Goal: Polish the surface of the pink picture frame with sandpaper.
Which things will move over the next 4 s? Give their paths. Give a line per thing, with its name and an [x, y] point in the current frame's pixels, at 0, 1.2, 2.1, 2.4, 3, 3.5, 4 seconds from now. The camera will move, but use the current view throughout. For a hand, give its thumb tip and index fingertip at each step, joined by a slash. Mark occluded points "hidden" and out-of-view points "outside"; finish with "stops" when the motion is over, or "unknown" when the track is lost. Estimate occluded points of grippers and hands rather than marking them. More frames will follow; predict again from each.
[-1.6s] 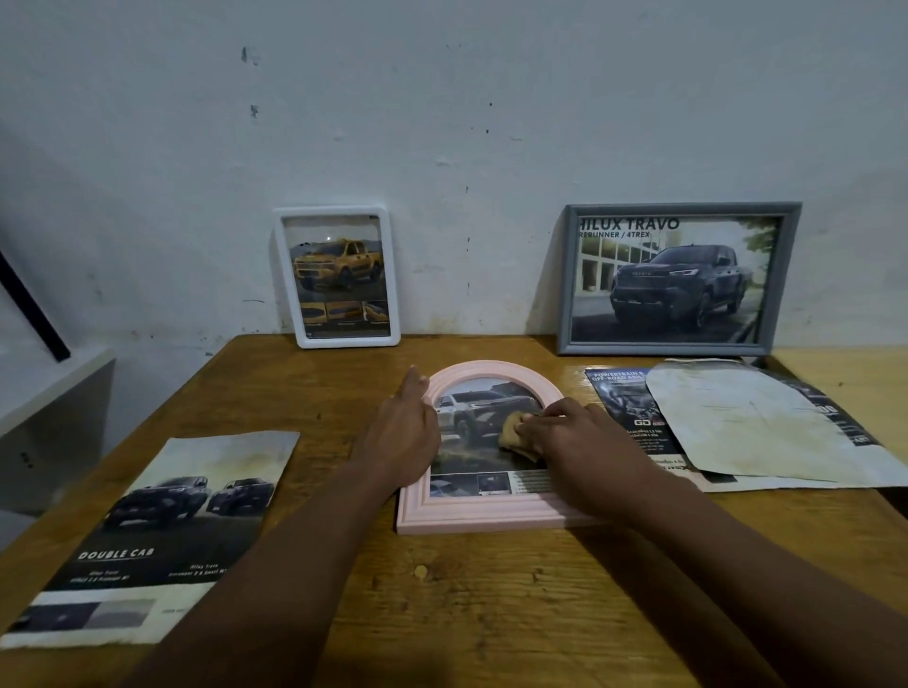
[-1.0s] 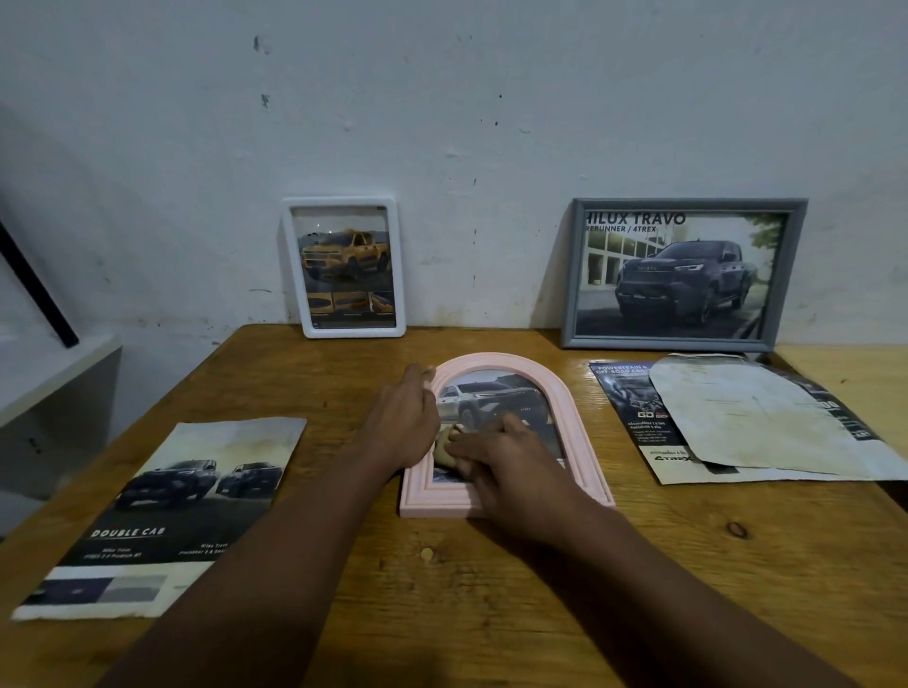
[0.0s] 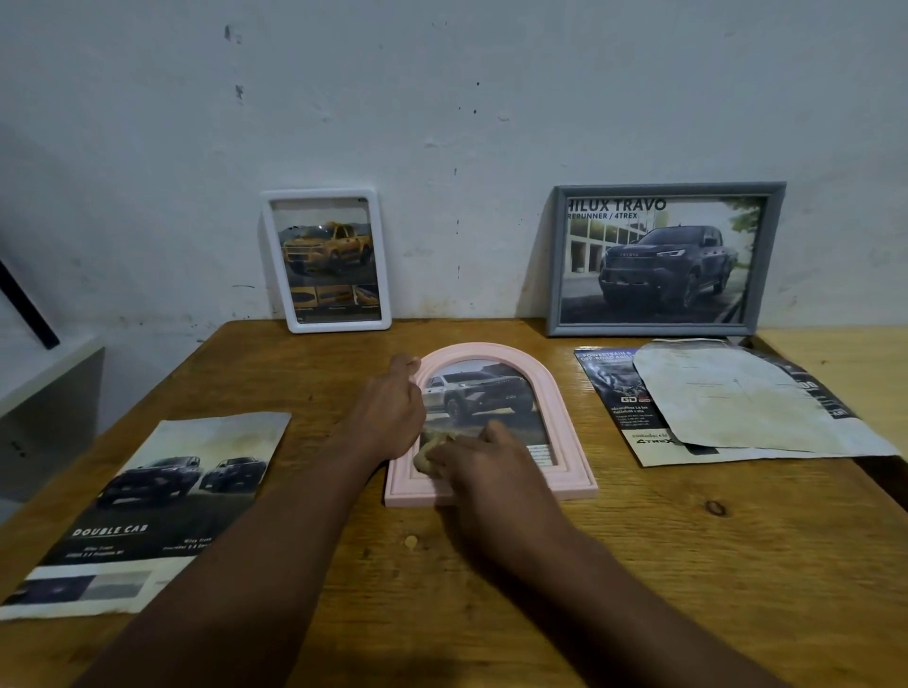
brown sandpaper piece: [428, 454] [548, 393] [425, 479] [477, 492] [458, 479] [455, 460] [449, 391]
left hand: [417, 378]/[418, 348] [473, 403]/[461, 370] [419, 360]/[427, 353] [458, 466]/[455, 427] [420, 449]/[404, 410] [461, 473]/[431, 422] [455, 390]/[434, 357]
right hand: [437, 481]/[419, 444] [563, 419]/[539, 398] [433, 490]/[409, 473] [526, 380]/[539, 369] [499, 406]/[519, 380] [495, 413]/[516, 388] [492, 417]/[507, 387]

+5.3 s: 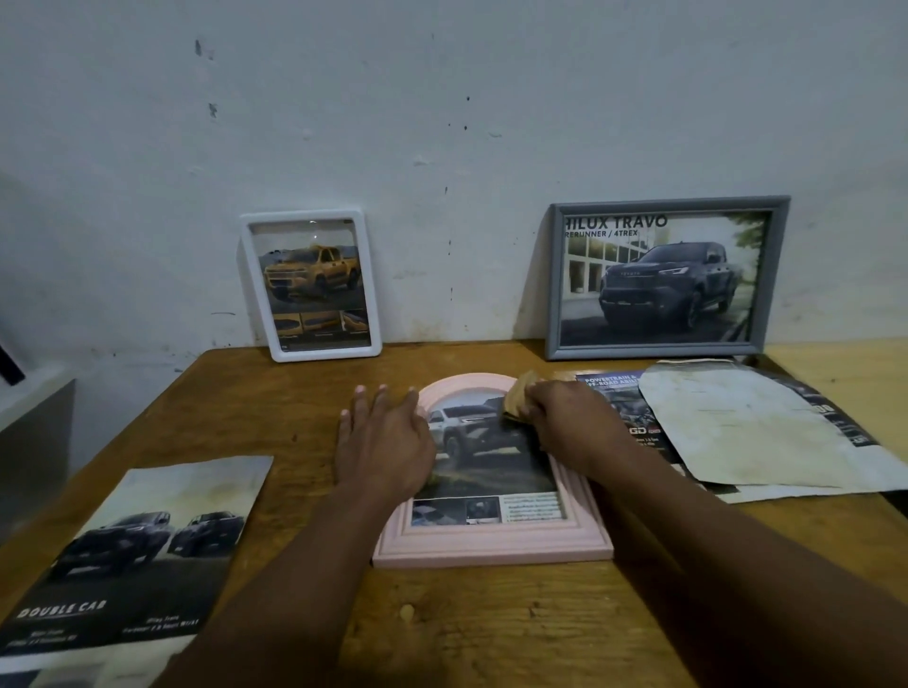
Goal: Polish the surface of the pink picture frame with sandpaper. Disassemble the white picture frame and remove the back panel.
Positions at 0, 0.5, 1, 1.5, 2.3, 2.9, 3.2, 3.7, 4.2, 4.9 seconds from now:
pink arched picture frame: [482, 462] [484, 461] [480, 451] [456, 277] stops
brown sandpaper piece: [521, 396] [662, 529] [661, 544] stops
white picture frame: [311, 285] [311, 285] [311, 285] [311, 285] [311, 285] [310, 283] [310, 286] [340, 298] [546, 353] [484, 440]
yellow truck print with Safety page on reverse: [312, 285] [312, 285] [312, 285] [312, 285] [312, 285] [311, 283] [311, 287] [342, 299] [546, 353] hidden
left hand: [422, 408]/[414, 382] [439, 397]/[398, 375] [429, 446]/[408, 441] [425, 315]/[380, 282] [407, 317]/[379, 276] [294, 308]/[246, 274] [291, 308]/[254, 283] [296, 309]/[290, 291] [505, 376]/[489, 360] [406, 357]/[425, 382]
right hand: [532, 408]/[531, 412] [667, 528]/[646, 527] [520, 442]/[541, 404] [500, 323]/[520, 263] [475, 311]/[483, 278] [347, 300]/[359, 258] [340, 303]/[357, 258] [400, 304]/[404, 253] [570, 270]/[564, 248] [494, 404]/[505, 380]

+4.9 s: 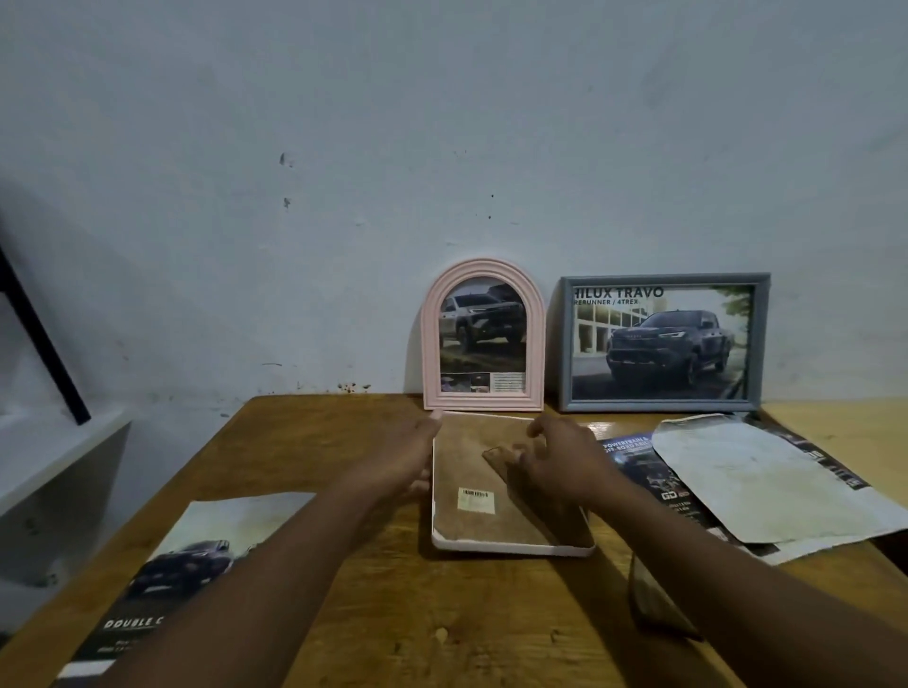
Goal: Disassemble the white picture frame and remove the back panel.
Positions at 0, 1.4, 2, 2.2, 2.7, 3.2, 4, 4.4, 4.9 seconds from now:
white picture frame: [506, 482] [502, 503] [479, 489] [469, 480] [469, 476] [469, 476] [450, 483] stops
brown back panel with stand: [506, 479] [499, 488] [479, 470] [466, 452] [602, 401] [604, 466] [593, 473] stops
left hand: [439, 407]/[455, 428] [464, 431]/[428, 407] [445, 423]/[420, 385] [425, 410]/[400, 374] [557, 400]/[527, 349] [569, 469]/[554, 434] [424, 457]/[412, 426] [420, 452]/[403, 423] [418, 452]/[400, 421]
right hand: [515, 450]/[524, 429] [496, 408]/[518, 396] [501, 396]/[506, 378] [503, 419]/[505, 394] [640, 365]/[621, 344] [622, 443]/[628, 430] [461, 463]/[471, 417] [451, 464]/[467, 411] [443, 459]/[461, 411]

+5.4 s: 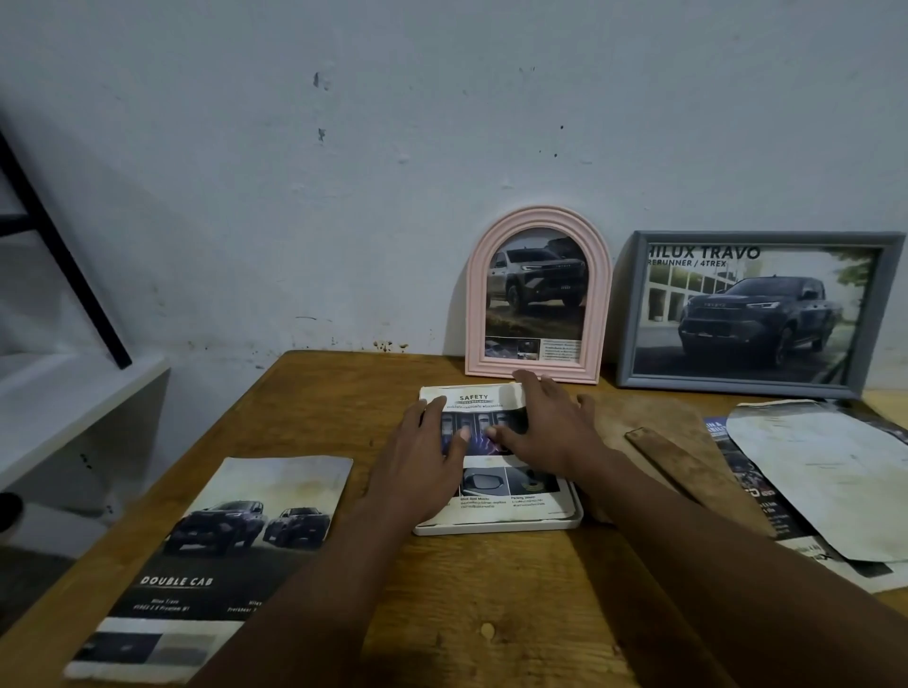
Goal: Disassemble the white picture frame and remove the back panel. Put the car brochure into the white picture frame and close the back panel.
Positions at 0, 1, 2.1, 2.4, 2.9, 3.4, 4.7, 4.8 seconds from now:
white picture frame: [492, 461] [507, 481] [507, 481] [507, 481] [498, 463] stops
yellow truck print with Safety page on reverse: [490, 455] [518, 415] [847, 476] [843, 480] [835, 474] stops
Double Cab car brochure: [231, 550] [231, 550] [231, 550] [231, 550] [231, 550] [264, 549] [491, 456] [490, 458]
left hand: [463, 426]/[441, 389] [477, 412]/[461, 352] [833, 504]/[803, 472] [806, 472]/[773, 442] [494, 416]/[481, 381] [259, 498]/[234, 470] [446, 441]/[447, 441] [442, 439]/[444, 441]
right hand: [487, 424]/[514, 367] [561, 319]/[567, 298] [870, 469]/[855, 440] [808, 447]/[804, 421] [535, 415]/[527, 386] [277, 524]/[309, 460] [499, 426]/[493, 399] [497, 431]/[487, 413]

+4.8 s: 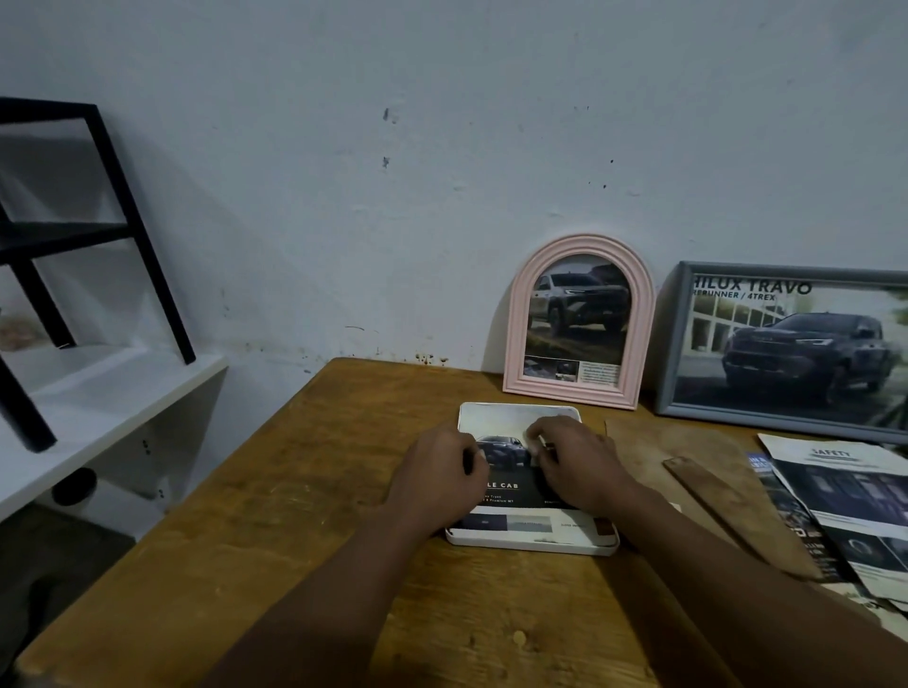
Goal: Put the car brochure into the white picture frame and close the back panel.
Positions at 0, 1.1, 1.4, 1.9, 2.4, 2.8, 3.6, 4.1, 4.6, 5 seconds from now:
white picture frame: [528, 478] [535, 486] [539, 487] [537, 490] [541, 488] [540, 487] [537, 486] [552, 481] [625, 441] [555, 476]
brown back panel with stand: [705, 491] [692, 493] [685, 464] [538, 485] [541, 482] [540, 485] [539, 485] [554, 480] hidden hidden
left hand: [481, 451]/[481, 453] [509, 440]/[497, 420] [490, 438]/[490, 423] [476, 428]/[470, 402] [498, 436]/[489, 407] [516, 443]/[498, 415] [513, 438]/[496, 423] [532, 450]/[514, 422] [581, 349]/[592, 361] [529, 415]/[523, 413]
right hand: [534, 448]/[524, 430] [672, 472]/[686, 458] [671, 446]/[670, 439] [524, 476]/[530, 433] [546, 446]/[556, 435] [541, 447]/[555, 439] [556, 452]/[579, 436] [612, 428]/[612, 431] [661, 356]/[648, 330] [595, 465]/[604, 431]

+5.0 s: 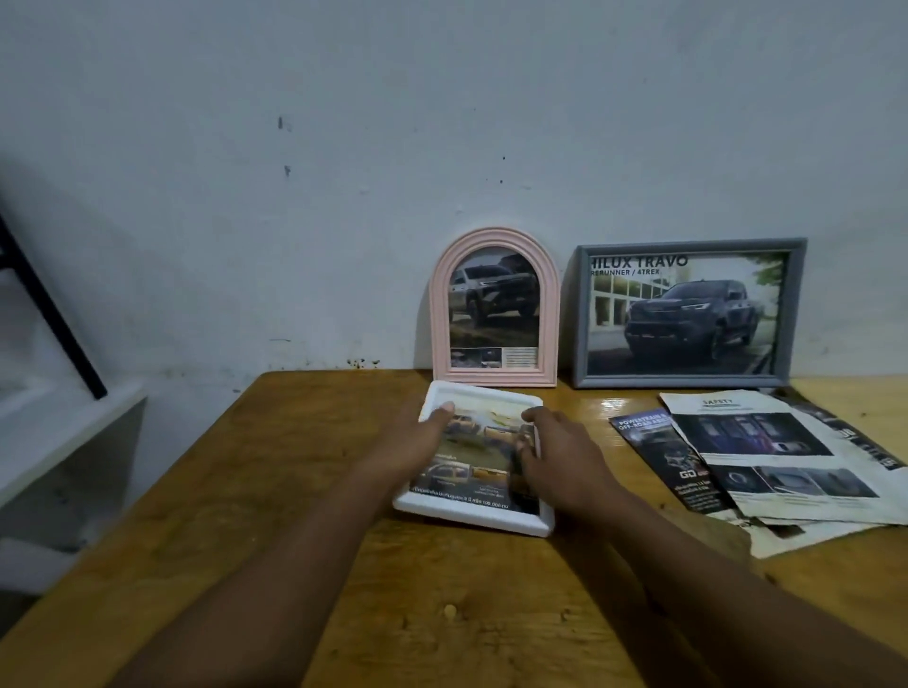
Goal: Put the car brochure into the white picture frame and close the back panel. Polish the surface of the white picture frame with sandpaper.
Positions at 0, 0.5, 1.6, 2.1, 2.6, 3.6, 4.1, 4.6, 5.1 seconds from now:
brown sandpaper piece: [717, 538] [717, 538] [571, 449] [444, 424] [449, 428] [459, 440] [499, 459] [493, 482] [444, 496]
white picture frame: [478, 457] [495, 460] [498, 463] [491, 463] [494, 464] stops
Double Cab car brochure: [478, 457] [498, 458] [499, 461] [491, 462] [494, 462] stops
left hand: [450, 403]/[447, 403] [490, 451]/[465, 406] [478, 418]/[472, 387] [435, 426]/[418, 371] [443, 428]/[426, 377] [440, 425]/[430, 385] [449, 417]/[440, 393] [446, 419]/[435, 395] [442, 418]/[433, 399]
right hand: [516, 441]/[523, 409] [539, 459]/[540, 425] [555, 438]/[549, 390] [448, 429]/[437, 421] [451, 439]/[440, 427] [475, 466]/[438, 445] [493, 471]/[502, 448] [505, 501]/[475, 467] [444, 520]/[428, 496]

